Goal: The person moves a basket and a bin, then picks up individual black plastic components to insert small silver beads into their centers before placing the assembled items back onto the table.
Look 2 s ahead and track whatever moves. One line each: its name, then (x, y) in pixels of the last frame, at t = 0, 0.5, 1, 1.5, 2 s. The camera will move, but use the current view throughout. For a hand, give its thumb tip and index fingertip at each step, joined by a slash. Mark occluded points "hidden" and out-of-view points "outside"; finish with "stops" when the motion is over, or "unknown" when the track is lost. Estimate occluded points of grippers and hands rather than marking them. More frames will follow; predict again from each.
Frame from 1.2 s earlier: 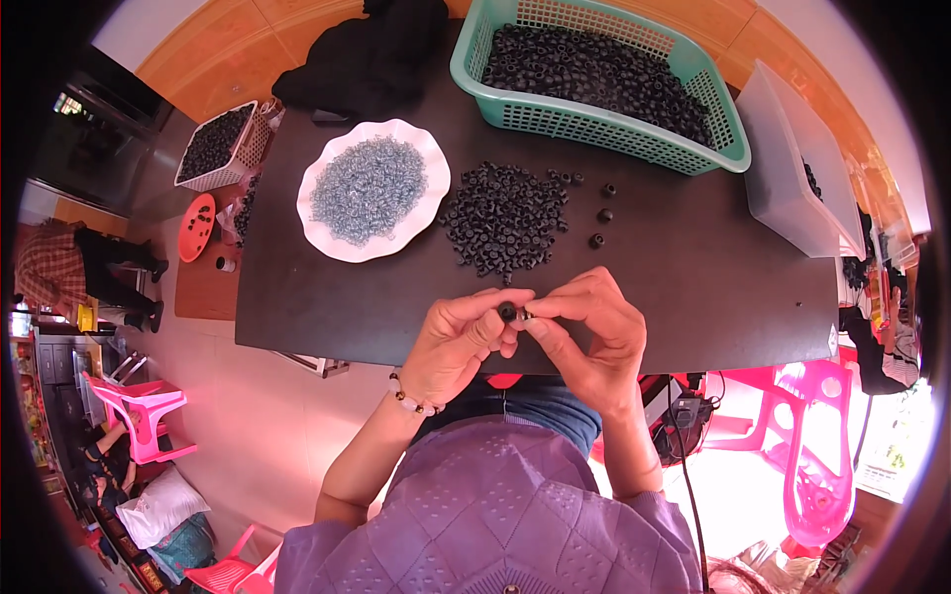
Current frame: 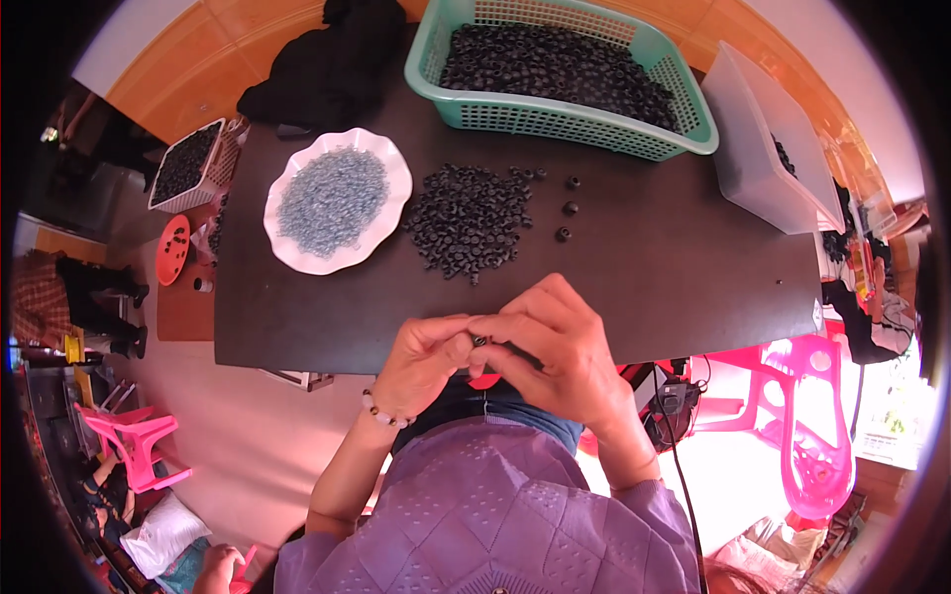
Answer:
round black plastic component: (478, 342) (470, 346) (463, 334) (463, 323) (458, 321)
small ring-shaped bead insert: (481, 340) (470, 347) (464, 334) (465, 325) (459, 323)
left hand: (465, 338)/(492, 325) (453, 345)/(478, 341) (450, 332)/(471, 333) (449, 325)/(472, 320) (445, 323)/(468, 318)
right hand: (491, 350)/(483, 323) (528, 288)/(526, 266) (598, 186)/(596, 178) (552, 170)/(541, 158) (558, 175)/(543, 168)

